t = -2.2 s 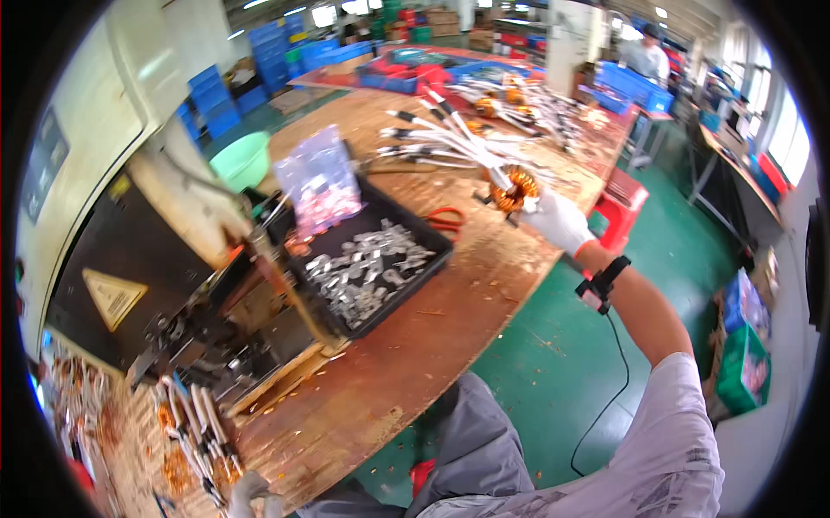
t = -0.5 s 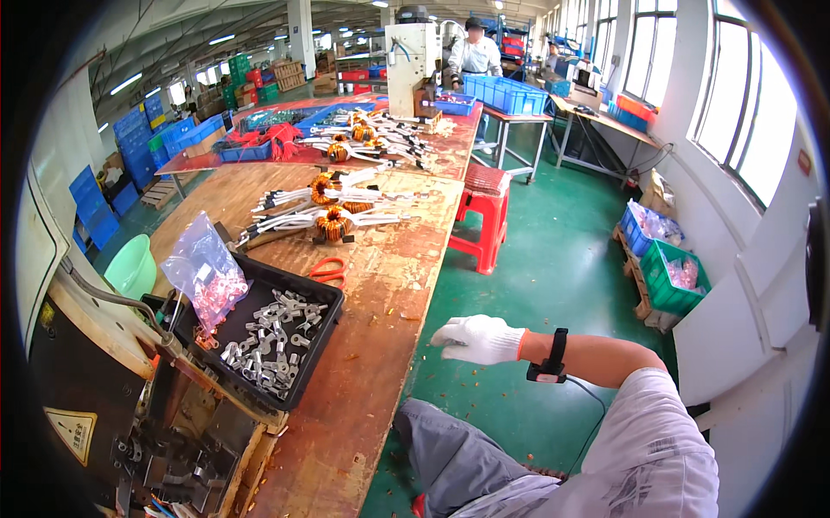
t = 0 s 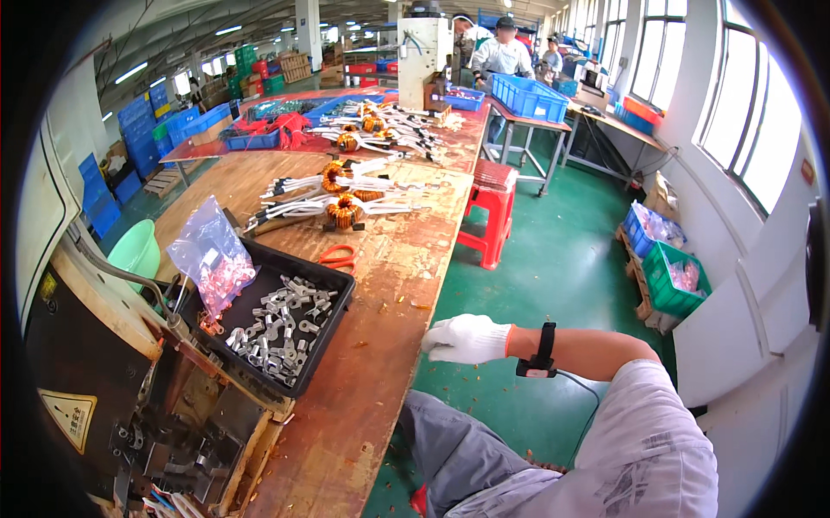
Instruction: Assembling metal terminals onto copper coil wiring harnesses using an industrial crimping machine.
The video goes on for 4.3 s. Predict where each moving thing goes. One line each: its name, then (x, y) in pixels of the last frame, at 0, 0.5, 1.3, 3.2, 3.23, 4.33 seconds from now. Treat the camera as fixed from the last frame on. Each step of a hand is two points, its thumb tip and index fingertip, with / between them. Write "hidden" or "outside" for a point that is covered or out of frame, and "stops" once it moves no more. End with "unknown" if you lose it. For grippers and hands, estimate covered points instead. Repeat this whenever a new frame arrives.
right hand: (435, 355)/(432, 350) (437, 352)/(430, 346) (382, 436)/(368, 427) (328, 500)/(312, 487) (327, 500)/(312, 489) (303, 324)/(294, 322)

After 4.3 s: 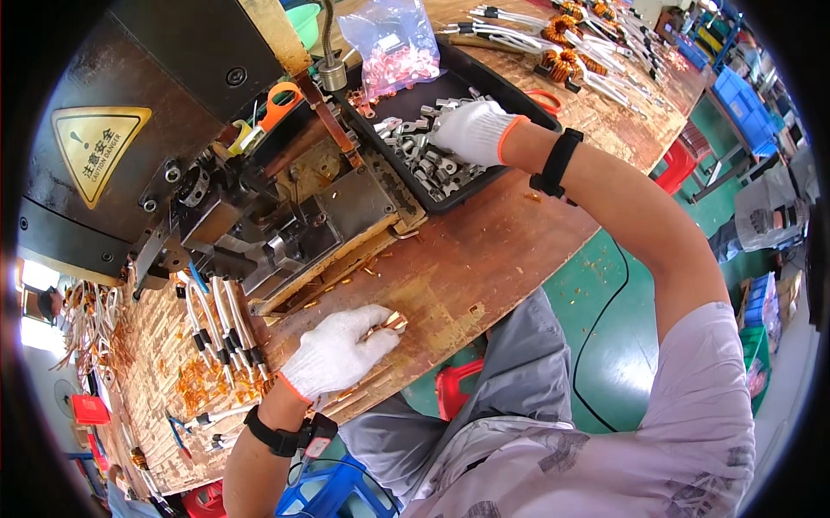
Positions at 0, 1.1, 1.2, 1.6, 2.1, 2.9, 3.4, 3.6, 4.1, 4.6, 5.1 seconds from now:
copper coil with white leads: (324, 363) (328, 363) (328, 363) (326, 364) (327, 362) (325, 360) (303, 374) (283, 385) (289, 403) (295, 405) (295, 407)
silver ring terminal: hidden (406, 301) (404, 302) (403, 312) (404, 313) (401, 311) (401, 321) (396, 321) (397, 330) (404, 331) (396, 334)
left hand: (392, 336)/(389, 327) (408, 328)/(398, 328) (408, 329)/(396, 330) (407, 330)/(398, 333) (410, 340)/(406, 333) (408, 344)/(393, 326) (374, 383)/(354, 308) (305, 414)/(275, 348) (305, 410)/(270, 375) (316, 410)/(272, 381) (318, 405)/(273, 378)
right hand: (467, 149)/(457, 142) (411, 284)/(393, 279) (407, 286)/(389, 281) (408, 297)/(393, 293) (409, 301)/(394, 296) (417, 299)/(403, 286) (417, 305)/(405, 307) (414, 307)/(402, 309) (413, 317)/(402, 320) (410, 332)/(402, 302) (379, 369)/(374, 356)

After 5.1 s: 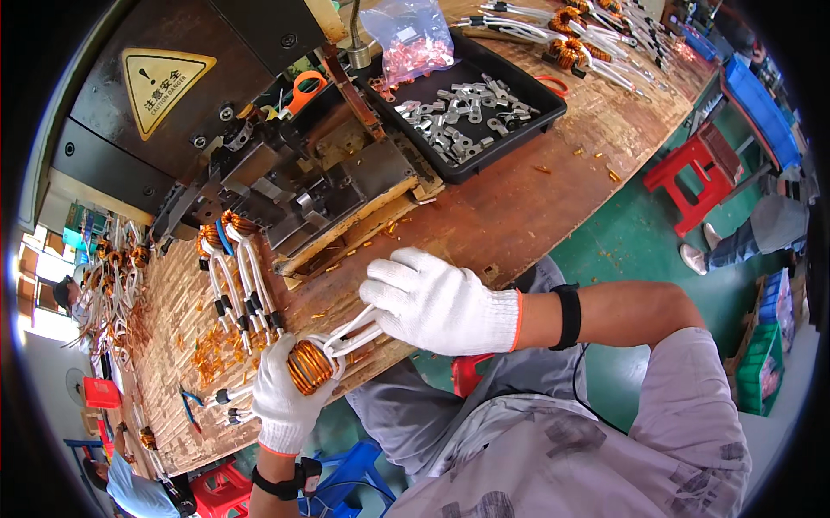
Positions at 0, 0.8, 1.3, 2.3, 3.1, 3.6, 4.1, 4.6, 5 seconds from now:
copper coil with white leads: (310, 366) (282, 380) (230, 345) (210, 300) (208, 295) (215, 297) (339, 343) (630, 225) (650, 53)
silver ring terminal: (413, 298) (398, 299) (345, 256) (311, 209) (311, 209) (315, 205) (507, 267) hidden hidden
left hand: (333, 371)/(290, 339) (305, 380)/(259, 350) (255, 350)/(204, 317) (226, 305)/(187, 271) unknown
right hand: (396, 326)/(391, 313) (413, 284)/(406, 280) (356, 241)/(357, 229) (323, 196)/(326, 193) (324, 196)/(326, 192) (327, 191)/(329, 183) (412, 328)/(409, 302) (631, 258)/(634, 236) (643, 93)/(652, 94)

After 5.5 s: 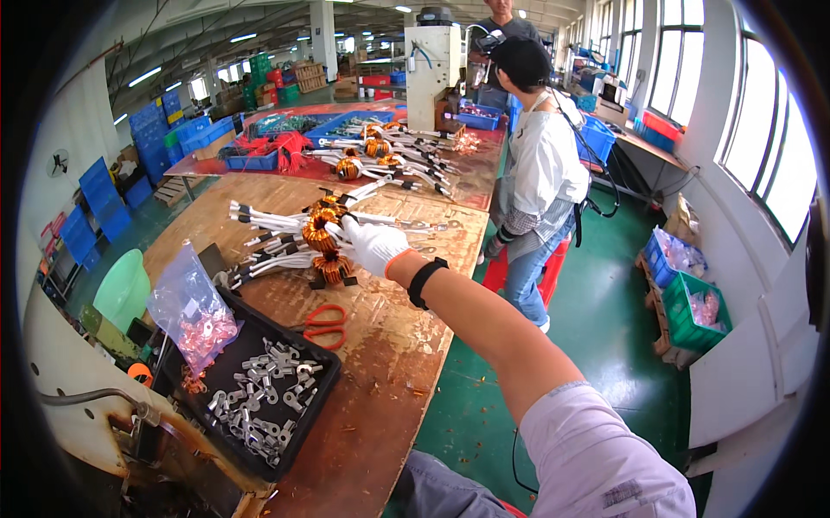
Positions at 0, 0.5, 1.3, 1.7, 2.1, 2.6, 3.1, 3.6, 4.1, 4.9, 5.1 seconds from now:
copper coil with white leads: (322, 231) (310, 218) (295, 242) stops
right hand: (343, 247)/(350, 227) (344, 216)/(339, 206) (382, 406)/(368, 390) (326, 455)/(320, 443) (340, 445)/(335, 433) (338, 441)/(335, 431) (338, 447)/(335, 437) (354, 422)/(348, 412) outside outside outside

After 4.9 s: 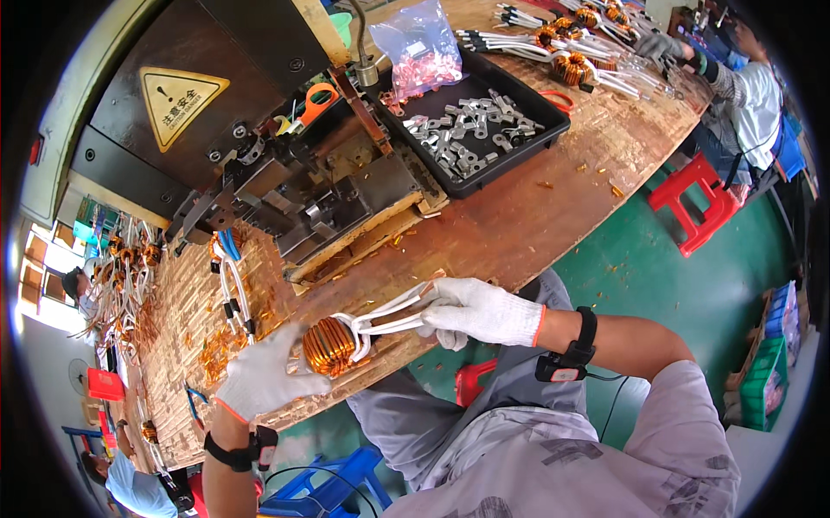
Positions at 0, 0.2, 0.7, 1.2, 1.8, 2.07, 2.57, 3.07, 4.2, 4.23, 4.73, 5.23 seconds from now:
copper coil with white leads: (331, 346) (339, 336) (345, 342) (348, 344) (357, 347) (365, 345) (360, 350) (355, 350) (353, 348) (355, 347) (350, 348) (347, 348)
left hand: (324, 381)/(300, 347) (364, 352)/(347, 304) (389, 341)/(370, 327) (394, 346)/(377, 326) (394, 335)/(369, 317) (416, 351)/(378, 327) (412, 345)/(383, 329) (405, 345)/(385, 324) (403, 345)/(388, 325) (402, 345)/(387, 326) stops
right hand: (426, 312)/(425, 317) (431, 317)/(428, 316) (430, 332)/(421, 303) (417, 330)/(428, 318) (423, 256)/(423, 243) (452, 333)/(431, 291) (443, 322)/(438, 297) (438, 303)/(438, 292) (444, 303)/(430, 283) (445, 304)/(434, 287) (474, 295)/(458, 257) (445, 309)/(441, 291)

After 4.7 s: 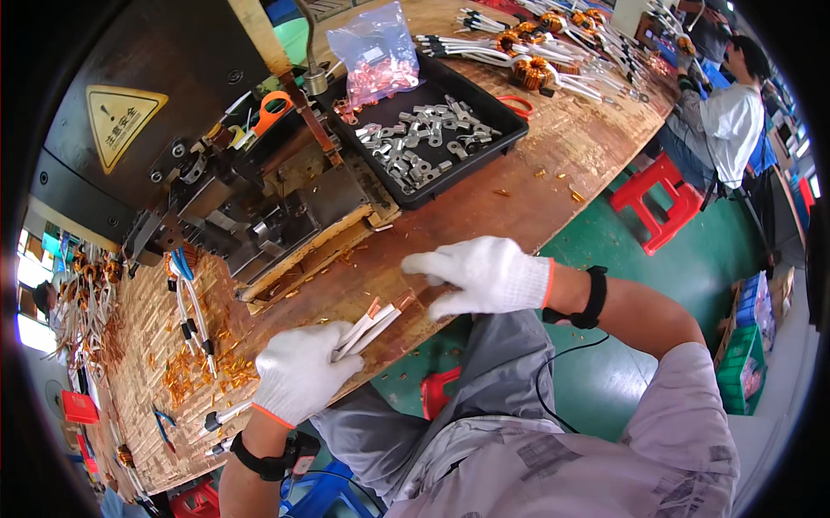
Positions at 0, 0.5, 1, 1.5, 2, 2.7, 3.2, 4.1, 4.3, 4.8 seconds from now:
copper coil with white leads: (309, 366) (305, 367) (319, 352) (327, 363) (327, 361) (327, 361) (328, 367) stops
silver ring terminal: hidden hidden hidden hidden (468, 122) (431, 275) (426, 283) (427, 285) (428, 286) (427, 293)
left hand: (359, 361)/(343, 342) (356, 364)/(340, 343) (377, 339)/(355, 326) (392, 322)/(383, 314) (405, 314)/(401, 303) (414, 313)/(423, 312) (422, 317)/(429, 317) (421, 311)/(428, 321) (418, 306)/(429, 319) (428, 322)/(426, 327)
right hand: (432, 309)/(416, 270) (403, 324)/(399, 305) (396, 311)/(394, 304) (460, 136)/(463, 133) (466, 105)/(466, 117) (436, 265)/(427, 262) (427, 267)/(419, 270) (427, 270)/(416, 276) (428, 271)/(417, 278) (440, 279)/(424, 283)

